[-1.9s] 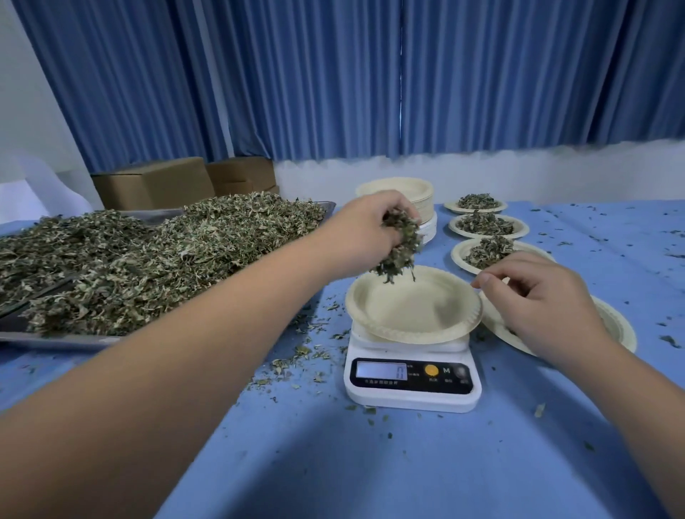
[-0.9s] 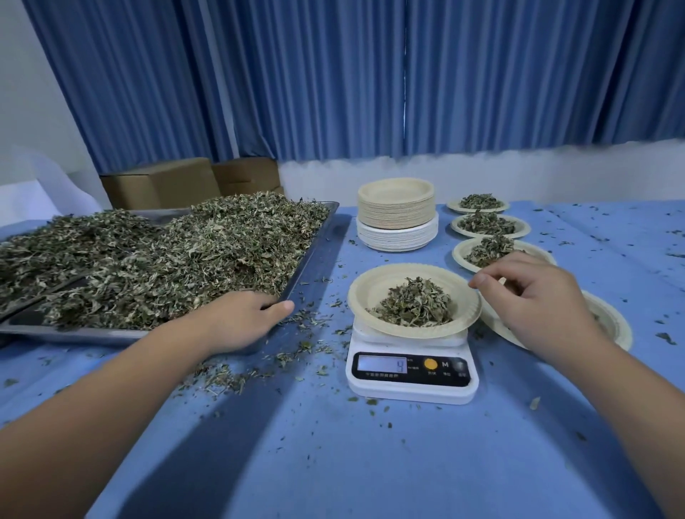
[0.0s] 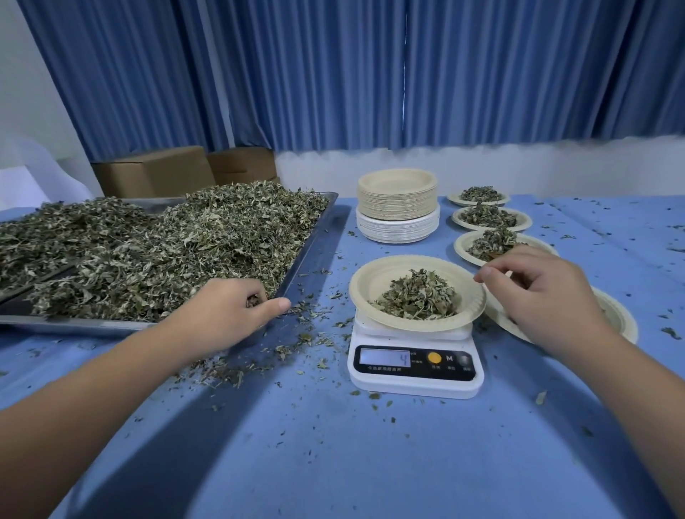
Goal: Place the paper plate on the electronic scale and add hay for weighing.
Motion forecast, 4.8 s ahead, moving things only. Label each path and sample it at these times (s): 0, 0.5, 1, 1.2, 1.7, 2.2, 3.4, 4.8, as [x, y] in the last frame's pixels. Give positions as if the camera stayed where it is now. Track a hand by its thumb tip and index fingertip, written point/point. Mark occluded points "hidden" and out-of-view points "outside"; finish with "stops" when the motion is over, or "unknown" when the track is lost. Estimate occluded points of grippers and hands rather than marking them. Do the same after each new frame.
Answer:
beige paper plate: [417, 292] [417, 292] [417, 292] [417, 292] [417, 292] [417, 292] [417, 292] [405, 161]
handful of hay: [253, 301] [277, 275] [405, 276] [404, 277] [404, 277] [404, 277] [404, 277] hidden
left hand: [287, 298]/[262, 316] [313, 226]/[302, 250] [431, 225]/[423, 243] [388, 209]/[390, 231] [340, 311]/[357, 298] [301, 332]/[332, 326] [318, 259]/[313, 279] [355, 156]/[373, 145]
right hand: [481, 272]/[476, 285] [480, 268]/[474, 280] [480, 268]/[475, 279] [478, 270]/[473, 280] [484, 268]/[476, 280] [481, 269]/[476, 281] [486, 270]/[479, 273] [445, 153]/[444, 152]

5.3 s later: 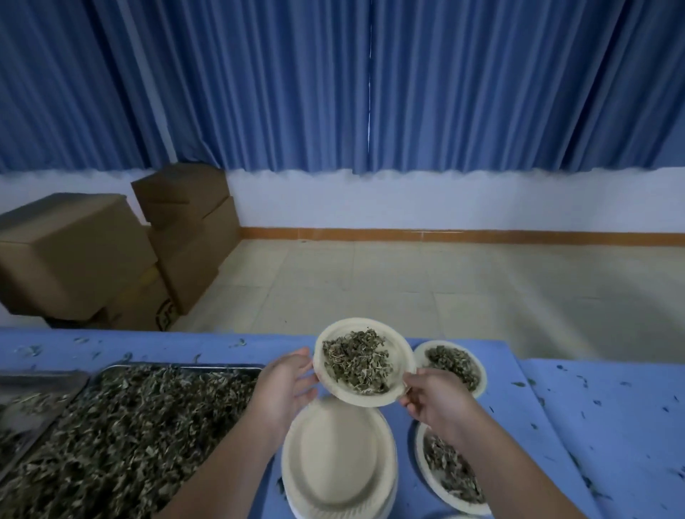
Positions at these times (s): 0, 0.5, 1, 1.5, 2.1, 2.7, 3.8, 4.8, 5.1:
beige paper plate: [364, 362] [375, 367] [395, 375] stops
beige paper plate: [337, 449] [337, 449] [337, 449] [337, 449] [337, 449] [337, 449] [299, 513] outside outside
left hand: [307, 357]/[310, 350] [297, 358]/[305, 350] [277, 383]/[288, 372] [271, 471]/[279, 468] outside outside outside outside outside
right hand: [402, 383]/[402, 379] [395, 387]/[393, 386] [406, 388]/[405, 392] [383, 406]/[371, 417] outside outside outside outside outside

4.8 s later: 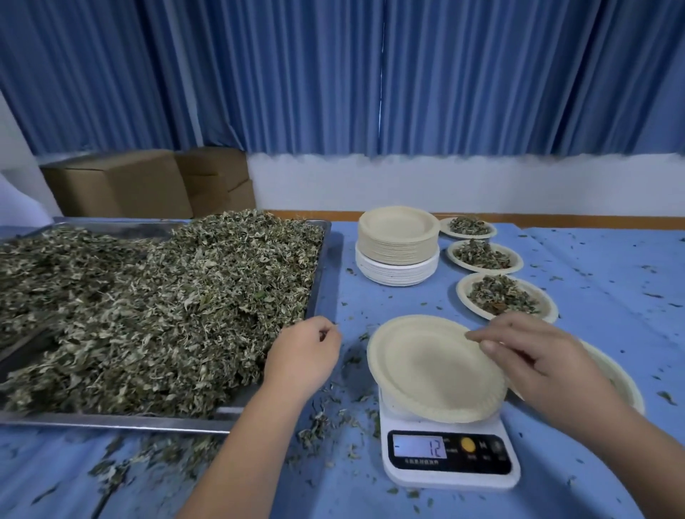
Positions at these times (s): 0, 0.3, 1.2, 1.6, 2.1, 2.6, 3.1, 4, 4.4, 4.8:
handful of hay: hidden hidden hidden hidden hidden [267, 374] [334, 309] [425, 367] stops
left hand: [333, 326]/[341, 341] [325, 314]/[320, 304] [315, 373]/[290, 374] [311, 375]/[281, 374] [310, 383]/[283, 377] [298, 369]/[283, 390] [354, 281]/[350, 304] [378, 319]/[361, 306] [289, 352]/[277, 356] [319, 370]/[286, 390]
right hand: [485, 343]/[463, 341] [505, 337]/[491, 340] [510, 334]/[496, 340] [508, 335]/[498, 344] [508, 335]/[495, 345] [506, 334]/[497, 346] [508, 331]/[498, 340] [511, 331]/[501, 339] [505, 334]/[494, 344] [505, 334]/[498, 346]

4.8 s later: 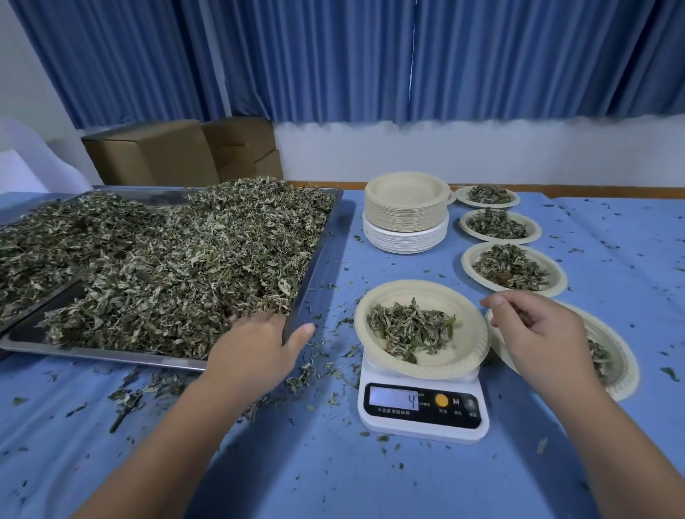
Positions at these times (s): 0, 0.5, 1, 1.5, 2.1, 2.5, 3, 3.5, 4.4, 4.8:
handful of hay: hidden hidden [258, 333] [247, 333] [347, 263] [413, 296] [414, 303] [414, 303] hidden hidden
left hand: [308, 325]/[278, 342] [303, 336]/[277, 337] [283, 334]/[280, 333] [274, 293]/[254, 302] [372, 234]/[352, 252] [419, 251]/[425, 269] [414, 275]/[422, 269] [413, 284]/[422, 274] [432, 308]/[436, 278] [384, 259]/[386, 253]
right hand: [492, 299]/[481, 309] [493, 299]/[481, 309] [492, 299]/[478, 308] [493, 299]/[479, 305] [493, 297]/[480, 307] [500, 295]/[484, 301] [501, 295]/[485, 300] [503, 291]/[491, 301] [501, 294]/[487, 300] [512, 294]/[507, 316]

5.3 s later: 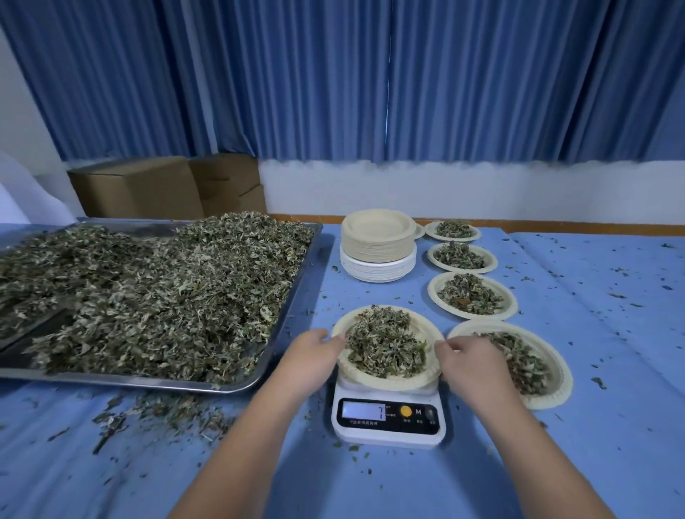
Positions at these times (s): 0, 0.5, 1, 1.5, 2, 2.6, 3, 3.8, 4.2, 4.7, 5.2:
beige paper plate: [387, 347] [369, 323] [334, 219] [333, 176] [347, 198] [347, 223] [341, 229] stops
left hand: [341, 332]/[340, 332] [306, 315]/[322, 316] [295, 218]/[303, 202] [302, 179]/[306, 170] [299, 178]/[301, 176] [300, 192]/[303, 187] [299, 178]/[304, 173] [309, 265]/[318, 254] [311, 301]/[324, 293] [329, 320]/[338, 318] [330, 316]/[338, 312]
right hand: [439, 340]/[441, 366] [431, 325]/[423, 337] [374, 223]/[372, 226] [365, 182]/[368, 177] [367, 206]/[365, 205] [367, 224]/[368, 229] [372, 202]/[371, 203] [398, 235]/[394, 239] [404, 270]/[402, 275] [385, 244]/[386, 237] [380, 235]/[380, 234]

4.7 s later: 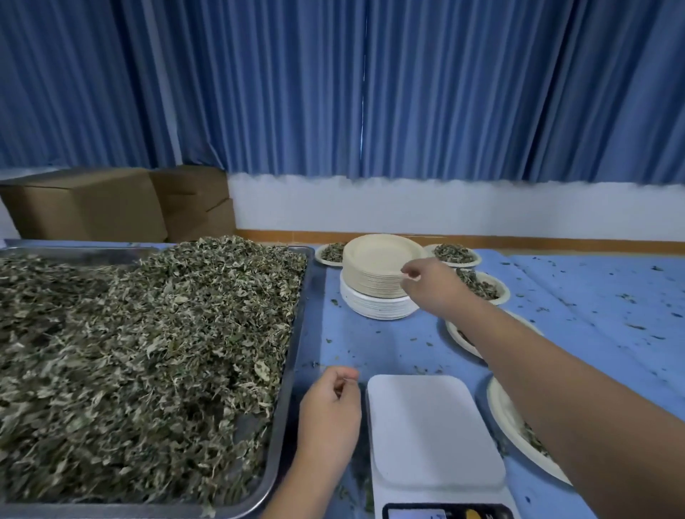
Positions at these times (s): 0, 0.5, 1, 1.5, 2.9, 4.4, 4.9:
beige paper plate: [383, 255] [377, 255] [383, 262] [429, 404] [437, 423] stops
handful of hay: hidden hidden hidden hidden [251, 402] [249, 375] [430, 390]
left hand: [347, 379]/[359, 378] [349, 376]/[358, 370] [341, 374]/[353, 362] [332, 376]/[341, 363] [257, 411]/[272, 401] [246, 367]/[266, 337] [433, 375]/[446, 348]
right hand: [403, 280]/[402, 270] [396, 268]/[398, 268] [403, 288]/[397, 292] [474, 458]/[457, 456] [501, 405]/[498, 430] [504, 402]/[498, 422] [509, 400]/[504, 419]

